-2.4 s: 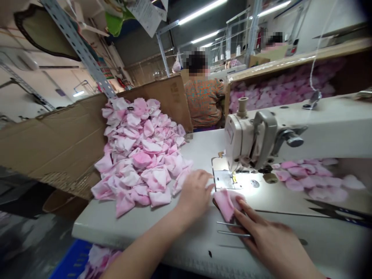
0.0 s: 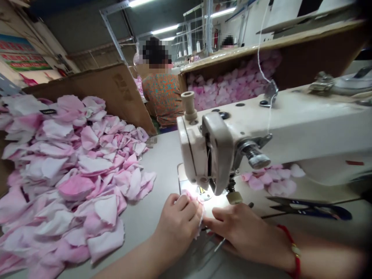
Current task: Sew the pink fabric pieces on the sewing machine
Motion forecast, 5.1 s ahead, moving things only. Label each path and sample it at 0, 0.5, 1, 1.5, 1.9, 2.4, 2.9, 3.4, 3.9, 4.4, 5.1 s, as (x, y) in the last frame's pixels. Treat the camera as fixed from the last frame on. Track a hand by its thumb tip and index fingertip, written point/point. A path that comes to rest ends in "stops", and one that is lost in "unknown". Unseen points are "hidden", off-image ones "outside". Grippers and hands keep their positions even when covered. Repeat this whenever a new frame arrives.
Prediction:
pink and white fabric piece: (195, 203) (193, 195) (191, 197) (191, 188) (191, 186) (186, 188) (192, 189) (192, 200) (192, 200) (192, 200) (192, 191)
metal tweezers: (219, 243) (218, 244) (220, 201) hidden hidden hidden hidden (259, 265) (237, 248) (237, 250) (229, 188)
small pink fabric petal: hidden hidden hidden hidden hidden hidden (261, 180) (218, 253) (204, 250) (202, 255) (213, 203)
left hand: (203, 214)/(206, 209) (206, 210)/(209, 207) (198, 222)/(209, 210) (197, 208)/(206, 196) (196, 213)/(207, 198) (194, 212)/(207, 200) (187, 213)/(208, 202) (220, 230)/(223, 230) (207, 255)/(200, 237) (211, 256)/(200, 238) (197, 211)/(202, 206)
right hand: (213, 234)/(212, 230) (215, 233)/(213, 232) (231, 197)/(237, 203) (228, 190)/(230, 195) (229, 188)/(232, 194) (229, 195)/(232, 197) (285, 186)/(282, 187) outside/(264, 263) (260, 267)/(244, 253) (255, 265)/(243, 258) (236, 189)/(242, 196)

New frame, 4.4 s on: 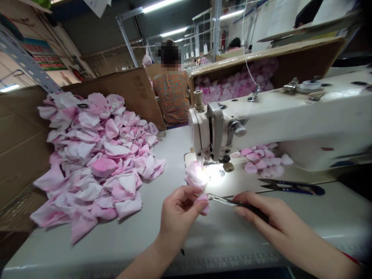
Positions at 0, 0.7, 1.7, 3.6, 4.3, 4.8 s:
pink and white fabric piece: (196, 174) (196, 169) (199, 169) (197, 169) (195, 168) (194, 164)
metal tweezers: (228, 201) (226, 168) hidden hidden hidden hidden
small pink fabric petal: (203, 203) (213, 179) (203, 184) stops
left hand: (209, 200)/(202, 192) (200, 183)/(204, 181) (199, 174)/(202, 179) (201, 176)/(205, 178) (201, 177)/(205, 180) (202, 177)/(206, 176)
right hand: (239, 208)/(232, 208) (232, 168)/(236, 173) (225, 172)/(232, 179) (229, 166)/(233, 175) (231, 164)/(235, 174) (227, 171)/(228, 176)

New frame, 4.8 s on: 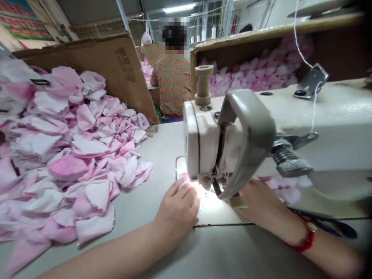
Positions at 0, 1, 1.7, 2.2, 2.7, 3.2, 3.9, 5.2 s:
pink and white fabric piece: (187, 180) (187, 178) (186, 180) (195, 188) (193, 194) (190, 189) (186, 182) (196, 190)
metal tweezers: hidden hidden hidden (210, 203) (219, 194) hidden hidden (205, 195)
small pink fabric petal: (198, 209) (199, 207) (198, 206) (196, 198) (197, 203) (199, 204) (200, 205) hidden
left hand: (196, 199)/(201, 195) (197, 198)/(203, 194) (198, 196)/(203, 193) (191, 191)/(196, 196) (187, 189)/(190, 194) (193, 194)/(197, 202) (201, 198)/(200, 202) (196, 192)/(197, 196)
right hand: (229, 190)/(229, 197) (228, 189)/(238, 202) (226, 190)/(238, 201) (220, 205)/(223, 208) (228, 191)/(237, 201) (231, 192)/(238, 202) (229, 192)/(238, 203) (230, 191)/(235, 198)

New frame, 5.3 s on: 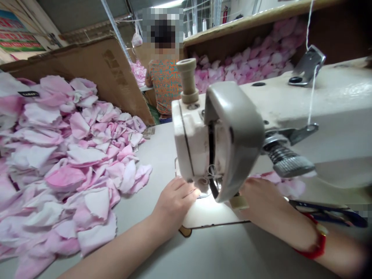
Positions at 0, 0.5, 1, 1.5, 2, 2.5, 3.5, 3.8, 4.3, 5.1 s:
pink and white fabric piece: (196, 191) (187, 176) (184, 176) (184, 178) (184, 182) (188, 185) (186, 202) (186, 202) (186, 202) (188, 184)
metal tweezers: (206, 195) (206, 195) (206, 195) (207, 194) (238, 180) (239, 196) (245, 267) (247, 266) outside (231, 182)
small pink fabric petal: hidden hidden hidden hidden hidden (272, 172) (208, 263) (206, 259) outside (198, 200)
left hand: (195, 195)/(197, 197) (197, 194)/(199, 194) (196, 194)/(197, 198) (197, 194)/(202, 196) (195, 201)/(203, 195) (185, 209)/(205, 197) (212, 257)/(203, 230) (208, 257)/(192, 234) outside/(195, 258) (187, 195)/(193, 197)
right hand: (228, 188)/(233, 195) (230, 185)/(234, 193) (231, 186)/(243, 197) (228, 186)/(237, 191) (238, 179)/(241, 185) (277, 176)/(278, 171) outside outside/(258, 269) outside (237, 188)/(242, 191)

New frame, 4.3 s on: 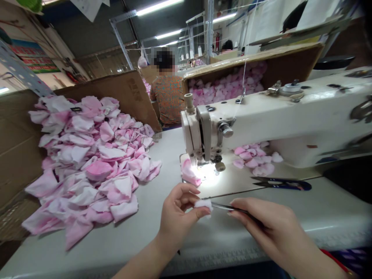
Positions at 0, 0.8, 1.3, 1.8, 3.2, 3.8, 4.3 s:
pink and white fabric piece: (190, 172) (191, 167) (193, 170) (194, 169) (195, 172) (186, 167) (187, 164)
metal tweezers: (229, 208) (221, 165) (207, 182) (220, 169) hidden hidden hidden
small pink fabric petal: (203, 207) (198, 179) (195, 180) (199, 181) (200, 180) (200, 180) hidden
left hand: (210, 209)/(196, 196) (190, 175)/(194, 177) (189, 173)/(192, 176) (198, 176)/(199, 180) (197, 173)/(200, 180) (198, 174)/(199, 183) (198, 176)/(202, 176)
right hand: (239, 213)/(231, 209) (225, 168)/(228, 171) (215, 179)/(217, 183) (223, 174)/(227, 178) (221, 170)/(224, 176) (221, 171)/(227, 178) (222, 169)/(227, 177)

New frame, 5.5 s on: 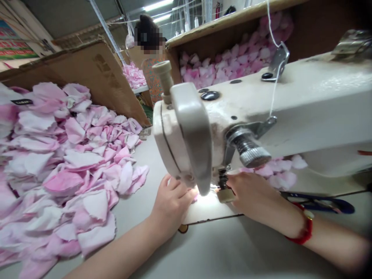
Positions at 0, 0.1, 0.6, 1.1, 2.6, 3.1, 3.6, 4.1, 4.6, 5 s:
pink and white fabric piece: (189, 191) (190, 190) (177, 179) (186, 189) (188, 199) (195, 193) (188, 194) (183, 185) (194, 199) (195, 195)
metal tweezers: hidden hidden hidden (201, 194) (198, 226) (203, 223) (203, 216) (181, 222) (199, 235) (204, 238)
left hand: (193, 194)/(198, 194) (194, 194)/(199, 192) (193, 197)/(196, 194) (182, 187)/(186, 192) (187, 199)/(196, 197) (194, 197)/(195, 196) (181, 189)/(183, 192) (180, 181)/(182, 189) (191, 201)/(199, 199) (193, 200)/(199, 199)
right hand: (224, 187)/(232, 195) (226, 186)/(232, 193) (224, 184)/(233, 193) (222, 187)/(226, 194) (204, 210)/(196, 201) (208, 211)/(197, 204) (212, 208)/(193, 193) (195, 201)/(190, 201) (208, 216)/(197, 211) (212, 215)/(198, 210)

